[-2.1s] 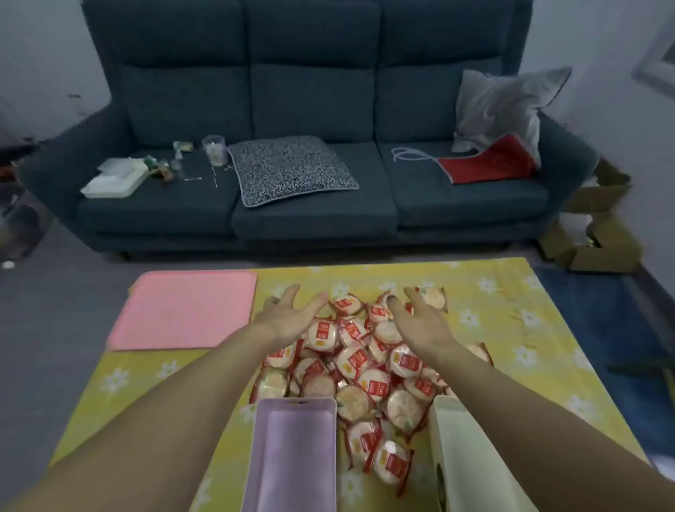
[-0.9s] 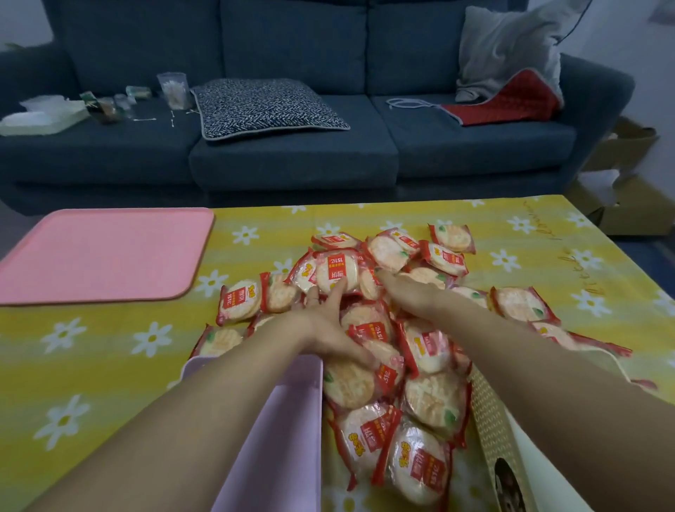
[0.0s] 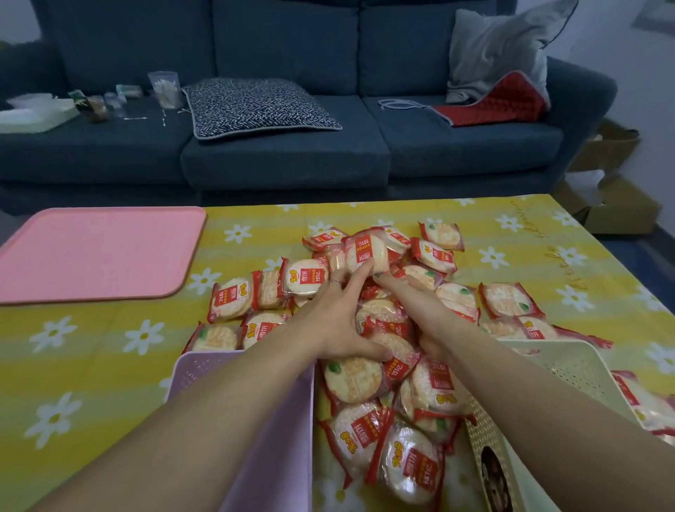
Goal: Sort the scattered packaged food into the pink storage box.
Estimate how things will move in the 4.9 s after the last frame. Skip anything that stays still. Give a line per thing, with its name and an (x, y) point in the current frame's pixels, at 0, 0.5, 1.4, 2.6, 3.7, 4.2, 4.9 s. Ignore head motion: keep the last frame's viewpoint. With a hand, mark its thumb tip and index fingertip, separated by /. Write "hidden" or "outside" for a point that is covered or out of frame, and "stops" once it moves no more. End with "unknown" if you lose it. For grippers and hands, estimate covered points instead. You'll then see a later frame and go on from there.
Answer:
bunch of rice cracker packets: (374, 320) (374, 293) outside outside stops
red-edged rice cracker packet: hidden hidden hidden hidden (206, 362) (218, 358) (189, 353)
red-edged rice cracker packet: hidden hidden hidden (255, 388) (278, 346) (257, 358) (229, 351)
left hand: (392, 357)/(376, 257) (401, 329)/(369, 176) outside/(231, 386) (209, 383)/(215, 365) (193, 368)/(167, 356) (215, 371)/(227, 323) (206, 360)/(199, 317)
right hand: (369, 272)/(386, 276) (362, 212)/(365, 216) (209, 428)/(291, 390) (261, 384)/(257, 352) (293, 335)/(301, 314) (256, 326)/(276, 312) (234, 376)/(256, 324)

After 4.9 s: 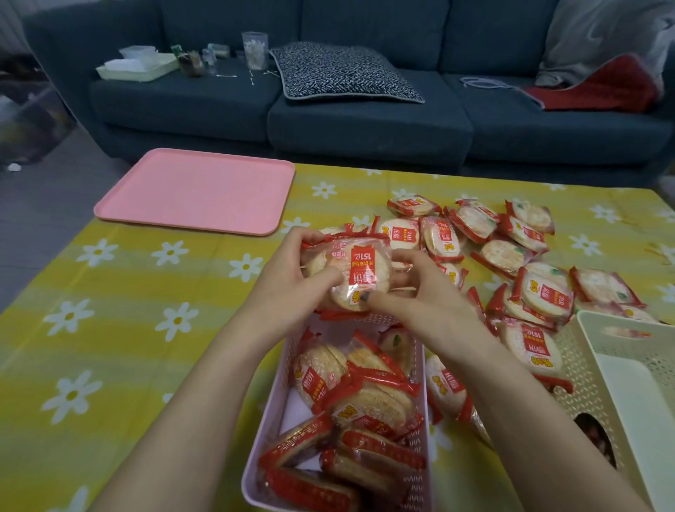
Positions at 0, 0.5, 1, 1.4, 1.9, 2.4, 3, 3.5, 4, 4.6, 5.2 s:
red-edged rice cracker packet: (325, 270) (325, 283) (334, 284) (343, 294) (327, 310) (336, 302) (340, 305) (341, 313) (342, 313) hidden hidden
red-edged rice cracker packet: (359, 274) (385, 273) (353, 291) (350, 305) (333, 319) (340, 313) (344, 315) (341, 324) (342, 323) hidden hidden
red-edged rice cracker packet: (397, 347) (397, 347) (397, 347) hidden hidden hidden hidden (391, 342) (388, 331) (388, 293) (416, 263)
left hand: (342, 277)/(334, 241) (336, 293)/(329, 245) (341, 312)/(341, 256) (317, 311)/(305, 282) (318, 345)/(307, 288) (332, 318)/(322, 273) (332, 320)/(330, 263) (326, 312)/(337, 270) (346, 325)/(351, 260) (386, 290)/(376, 277) (372, 321)/(375, 283)
right hand: (364, 296)/(380, 257) (409, 262)/(426, 224) (363, 292)/(345, 244) (361, 306)/(346, 269) (341, 319)/(338, 291) (351, 314)/(369, 287) (356, 312)/(358, 296) (389, 321)/(391, 306) (395, 310)/(395, 300) (428, 243)/(427, 228) (434, 270)/(433, 243)

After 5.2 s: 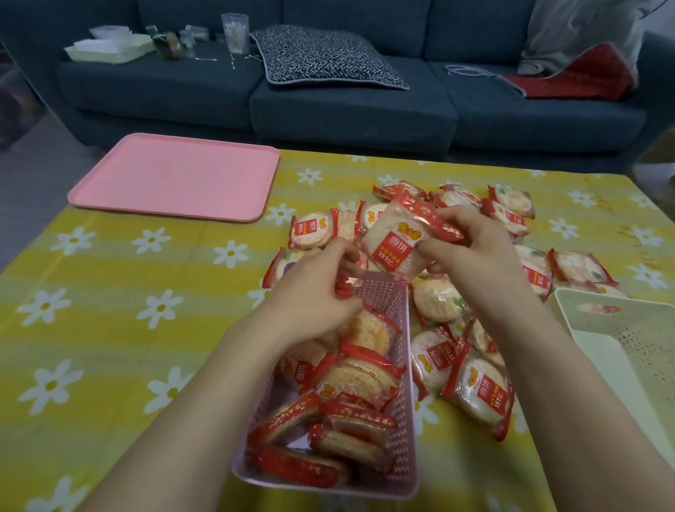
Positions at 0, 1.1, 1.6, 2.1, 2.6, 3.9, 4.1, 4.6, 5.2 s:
red-edged rice cracker packet: (401, 241) (356, 287) (355, 293) (362, 299) hidden (368, 305) (368, 305) (368, 305) hidden
red-edged rice cracker packet: (369, 333) (369, 333) (369, 333) (369, 333) (347, 324) (360, 259) (353, 260) (365, 277) (357, 294)
left hand: (358, 301)/(361, 264) (340, 306)/(343, 236) (337, 297)/(331, 257) (337, 302)/(329, 256) (343, 295)/(336, 248) (349, 280)/(335, 238) (348, 264)/(341, 226) (336, 304)/(343, 239) (322, 297)/(327, 256)
right hand: (418, 248)/(417, 222) (385, 291)/(377, 269) (379, 294)/(373, 261) (377, 283)/(370, 242) (360, 314)/(348, 307) (391, 255)/(392, 224) (385, 263)/(402, 193) (385, 283)/(372, 215) (374, 300)/(387, 273)

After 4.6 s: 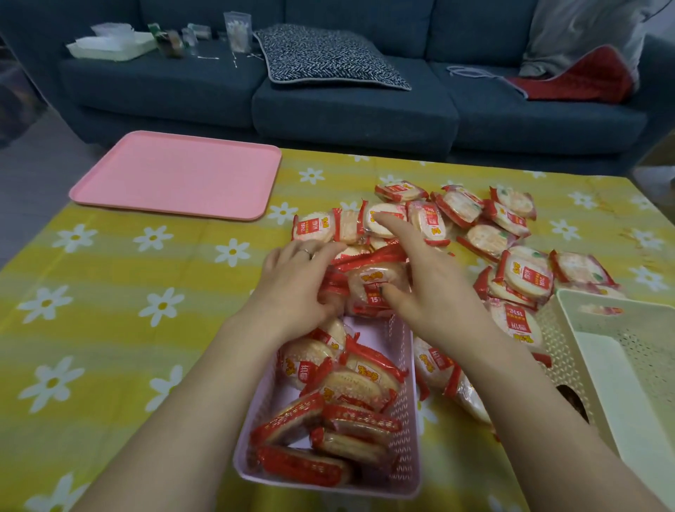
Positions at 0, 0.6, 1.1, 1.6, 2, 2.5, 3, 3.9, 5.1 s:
red-edged rice cracker packet: (369, 277) (361, 294) (361, 300) (360, 299) (375, 293) stops
red-edged rice cracker packet: (327, 338) (327, 338) (327, 338) (327, 338) (327, 338) (327, 338) (327, 338) (333, 335) (332, 294)
left hand: (338, 304)/(346, 239) (325, 296)/(330, 256) (348, 301)/(339, 263) (354, 308)/(339, 260) (360, 306)/(338, 261) (356, 302)/(336, 260) (352, 307)/(341, 252) (335, 287)/(372, 281) (327, 272)/(320, 270)
right hand: (389, 283)/(376, 214) (377, 299)/(390, 273) (378, 308)/(383, 270) (381, 302)/(379, 291) (369, 331)/(372, 334) (375, 327)/(367, 316) (369, 327)/(354, 319) (355, 333)/(337, 338) (373, 297)/(357, 290)

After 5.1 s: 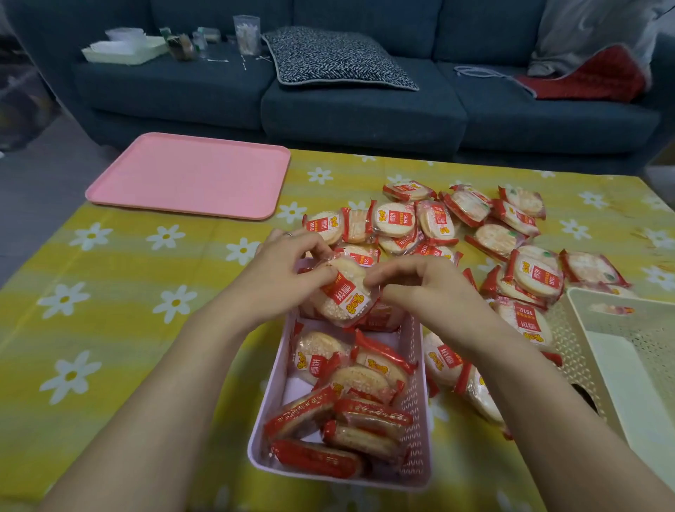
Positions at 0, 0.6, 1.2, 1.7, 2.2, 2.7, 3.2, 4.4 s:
red-edged rice cracker packet: (344, 290) (346, 267) (326, 292) (330, 291) (332, 301) hidden hidden hidden
red-edged rice cracker packet: (319, 356) (319, 356) (319, 356) (319, 356) (315, 355) (336, 325) (334, 305) (344, 315)
red-edged rice cracker packet: (381, 360) (381, 360) (381, 360) (381, 360) (381, 360) (381, 360) (379, 348) (368, 317)
left hand: (338, 270)/(330, 268) (324, 276)/(325, 261) (322, 307)/(315, 281) (315, 305)/(320, 249) (325, 307)/(334, 247) (326, 280)/(323, 277) (325, 301)/(315, 289) (348, 327)/(359, 278)
right hand: (383, 294)/(367, 287) (369, 268)/(368, 247) (340, 301)/(340, 291) (352, 301)/(349, 295) (328, 336)/(337, 344) (354, 312)/(361, 322) (372, 348)/(357, 300) (389, 311)/(382, 299)

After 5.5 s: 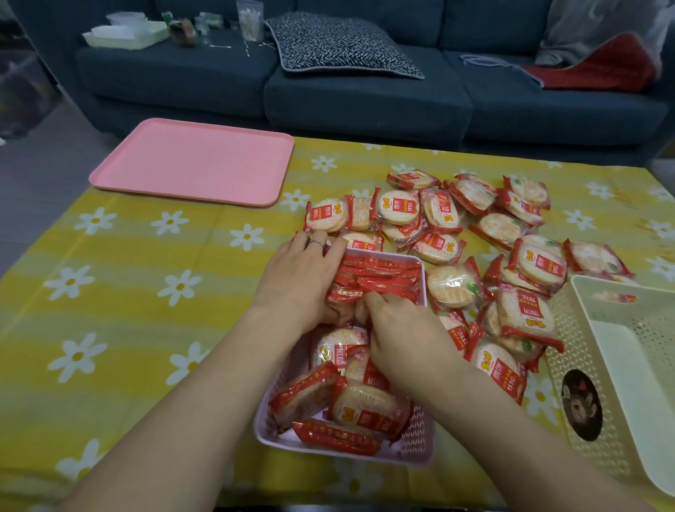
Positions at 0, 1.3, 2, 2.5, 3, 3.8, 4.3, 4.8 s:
red-edged rice cracker packet: (386, 291) (370, 294) (387, 292) (387, 292) (387, 292) (387, 292) (387, 292) hidden
red-edged rice cracker packet: (340, 347) (340, 347) (340, 347) (340, 347) (342, 337) (332, 308) (342, 313) (335, 316)
red-edged rice cracker packet: (365, 368) (365, 368) (365, 368) (365, 368) (365, 368) (359, 349) (361, 352) (386, 313)
left hand: (346, 312)/(343, 235) (323, 312)/(347, 260) (321, 305)/(344, 233) (327, 309)/(342, 227) (344, 288)/(335, 237) (318, 312)/(316, 287) (339, 320)/(336, 266) (335, 326)/(360, 254)
right hand: (371, 320)/(361, 305) (369, 296)/(361, 247) (371, 327)/(363, 316) (350, 329)/(344, 316) (347, 341)/(357, 331) (376, 344)/(359, 309) (367, 346)/(364, 339) (406, 291)/(391, 269)

